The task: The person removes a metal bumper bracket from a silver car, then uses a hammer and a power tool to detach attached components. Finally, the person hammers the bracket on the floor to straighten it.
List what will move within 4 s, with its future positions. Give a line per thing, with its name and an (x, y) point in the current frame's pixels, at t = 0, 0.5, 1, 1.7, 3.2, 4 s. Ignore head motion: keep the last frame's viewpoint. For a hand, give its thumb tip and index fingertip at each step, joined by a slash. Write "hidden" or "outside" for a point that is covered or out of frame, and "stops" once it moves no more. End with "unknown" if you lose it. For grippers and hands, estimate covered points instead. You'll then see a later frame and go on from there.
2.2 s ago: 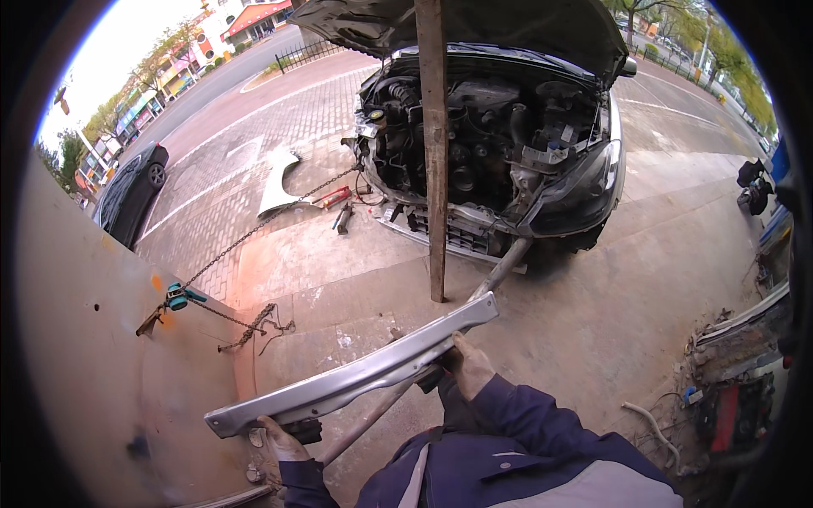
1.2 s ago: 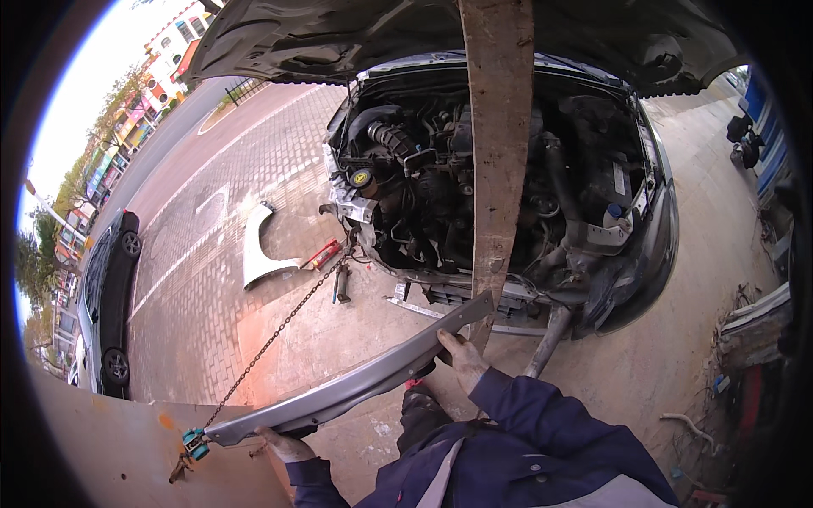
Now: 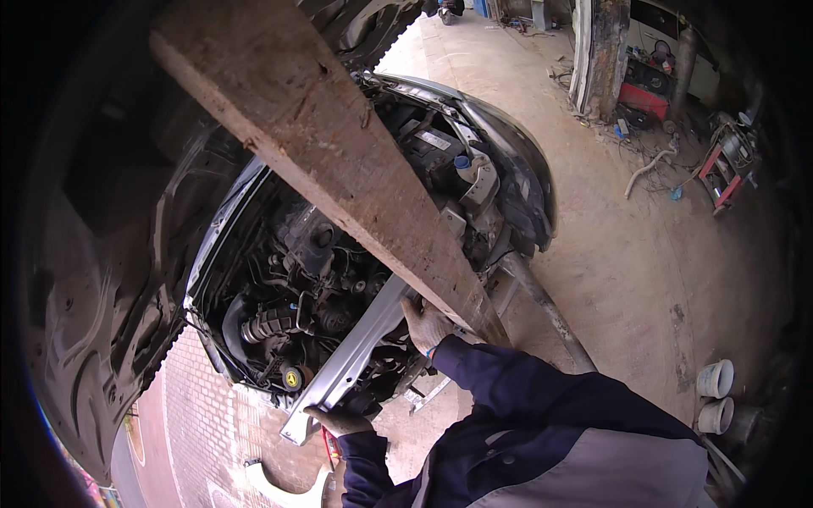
long silver metal bracket with black horns: (375, 320) (380, 301) (376, 303) (381, 312) (401, 311) (394, 309)
left hand: (302, 409)/(321, 382) (318, 365)/(349, 353) (321, 358)/(353, 346) (341, 354)/(356, 345) (355, 395)/(363, 395) (342, 395)/(335, 383)
right hand: (400, 303)/(418, 283) (403, 308)/(410, 303) (385, 292)/(382, 295) (399, 287)/(394, 296) (412, 276)/(425, 283) (403, 278)/(413, 290)

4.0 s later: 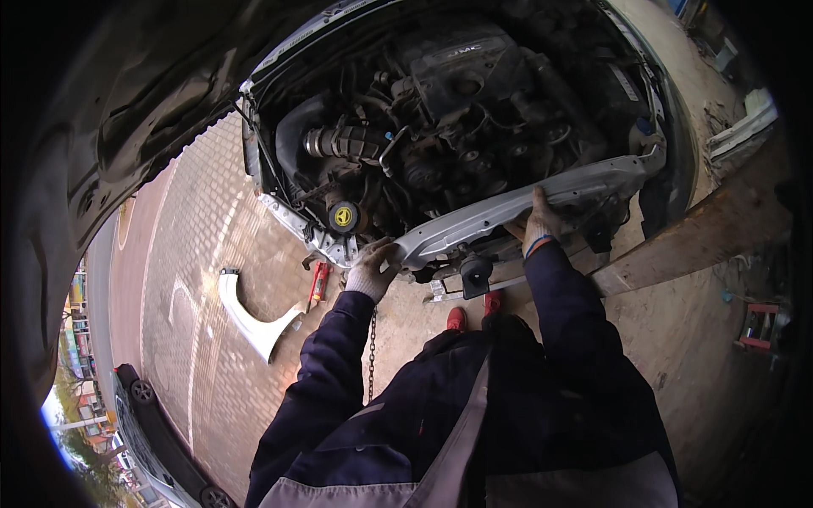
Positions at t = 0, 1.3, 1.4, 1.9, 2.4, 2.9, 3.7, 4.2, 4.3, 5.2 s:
long silver metal bracket with black horns: (508, 207) (496, 196) (497, 196) (517, 179) (514, 181) (522, 183) (519, 183) (530, 181) (531, 181) (509, 203)
left hand: (394, 262)/(393, 244) (425, 255)/(417, 204) (425, 255)/(418, 203) (416, 246)/(416, 203) (413, 252)/(414, 218) (429, 259)/(427, 226) (417, 257)/(419, 224) (423, 250)/(424, 201) (424, 249)/(424, 201) (373, 278)/(351, 242)
right hand: (538, 184)/(532, 198) (508, 185)/(517, 183) (508, 185)/(515, 182) (488, 189)/(485, 187) (483, 191)/(476, 189) (489, 188)/(481, 189) (495, 189)/(483, 192) (499, 187)/(486, 193) (500, 186)/(486, 192) (545, 185)/(523, 195)

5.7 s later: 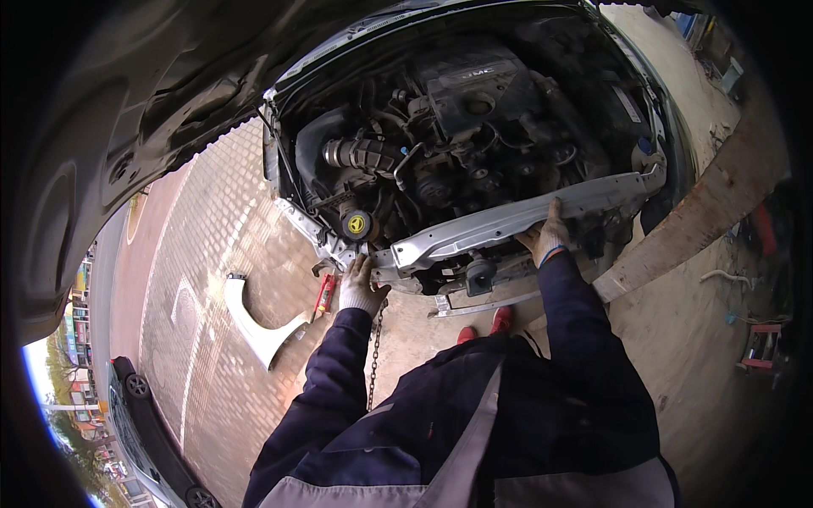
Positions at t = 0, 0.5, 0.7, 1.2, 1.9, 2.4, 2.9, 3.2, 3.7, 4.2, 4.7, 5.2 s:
long silver metal bracket with black horns: (518, 217) (518, 217) (518, 216) (519, 217) (521, 216) (519, 216) (527, 214) (513, 212) (510, 200) (551, 191) (538, 196) (537, 198)
left hand: (388, 287)/(369, 257) (390, 288)/(370, 256) (390, 289)/(370, 256) (390, 289)/(370, 256) (390, 289)/(369, 256) (392, 289)/(370, 257) (388, 292)/(366, 256) (383, 291)/(360, 253) (387, 277)/(365, 240) (405, 264)/(387, 227) (402, 264)/(382, 236) (402, 268)/(379, 236)
right hand: (558, 198)/(533, 209) (560, 196)/(535, 208) (561, 195)/(538, 208) (562, 196)/(538, 209) (561, 197)/(536, 211) (561, 197)/(537, 209) (553, 199)/(537, 210) (534, 198)/(542, 221) (531, 192)/(536, 192) (525, 199)/(527, 202) stops

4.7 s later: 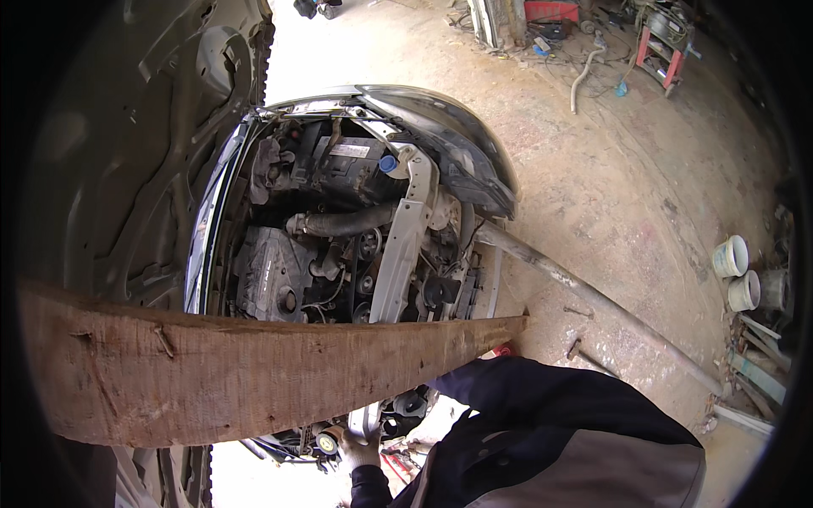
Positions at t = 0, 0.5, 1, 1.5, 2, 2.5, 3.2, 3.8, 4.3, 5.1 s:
long silver metal bracket with black horns: (389, 295) (390, 296) (389, 294) (386, 341) (392, 326) (390, 329) (388, 426) (458, 472) (627, 361) (685, 230)
left hand: (377, 432)/(349, 430) (379, 434)/(347, 431) (379, 438)/(350, 427) (386, 433)/(354, 424) (387, 428)/(355, 421) (397, 440)/(368, 436) (424, 453)/(412, 444) (465, 491)/(457, 469) (596, 390)/(585, 380) (669, 221)/(658, 239)
right hand: (374, 325)/(386, 316) (374, 325)/(387, 317) (375, 321)/(390, 313) (387, 318)/(400, 311) (389, 310)/(397, 316) (385, 343)/(388, 342) (409, 464)/(409, 448) (546, 416)/(529, 396) (696, 323)/(675, 316) (739, 241)/(711, 246)

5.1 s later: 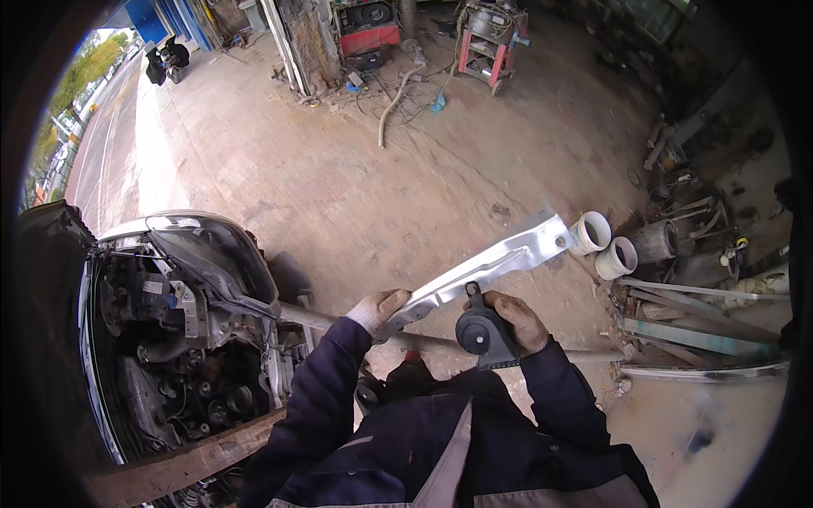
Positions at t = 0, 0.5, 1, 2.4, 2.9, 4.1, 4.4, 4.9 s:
long silver metal bracket with black horns: (426, 298) (446, 296) (431, 277) (464, 196) (415, 157) (476, 139) (472, 115) (426, 36)
left hand: (406, 293)/(412, 304) (426, 300)/(427, 296) (420, 263)/(421, 276) (461, 208)/(448, 207) (366, 260)/(345, 276) (416, 169)/(410, 177) (417, 152)/(410, 162) (401, 71)/(395, 88)
right hand: (500, 298)/(468, 305) (480, 271)/(466, 271) (522, 210)/(511, 214) (495, 122)/(476, 129) (439, 82)/(419, 94) (515, 119)/(505, 113) (502, 89)/(494, 91) (431, 30)/(425, 37)

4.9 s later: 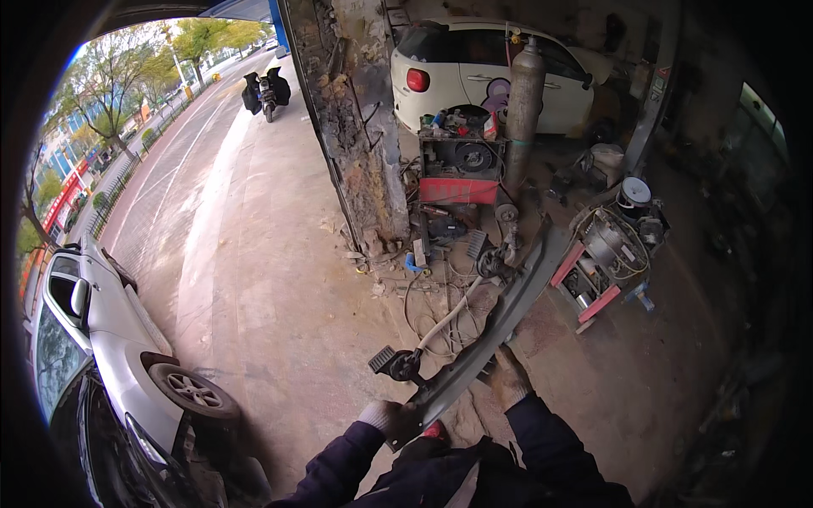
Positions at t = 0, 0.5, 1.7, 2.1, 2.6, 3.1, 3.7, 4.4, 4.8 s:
long silver metal bracket with black horns: (493, 338) (449, 247) (429, 166) (426, 154) (426, 136) (417, 126) (407, 123) (409, 132) (409, 130)
left hand: (415, 409)/(400, 420) (442, 322)/(438, 329) (480, 203)/(473, 209) (486, 175)/(491, 188) (470, 141)/(468, 142) (458, 114)/(452, 115) (433, 103)/(428, 111) (427, 102)/(424, 109) (427, 100)/(425, 108)
right hand: (499, 349)/(487, 344) (452, 292)/(445, 299) (461, 175)/(470, 180) (469, 157)/(475, 159) (471, 134)/(472, 135) (463, 119)/(461, 120) (438, 111)/(438, 110) (462, 101)/(461, 102) (454, 96)/(454, 100)

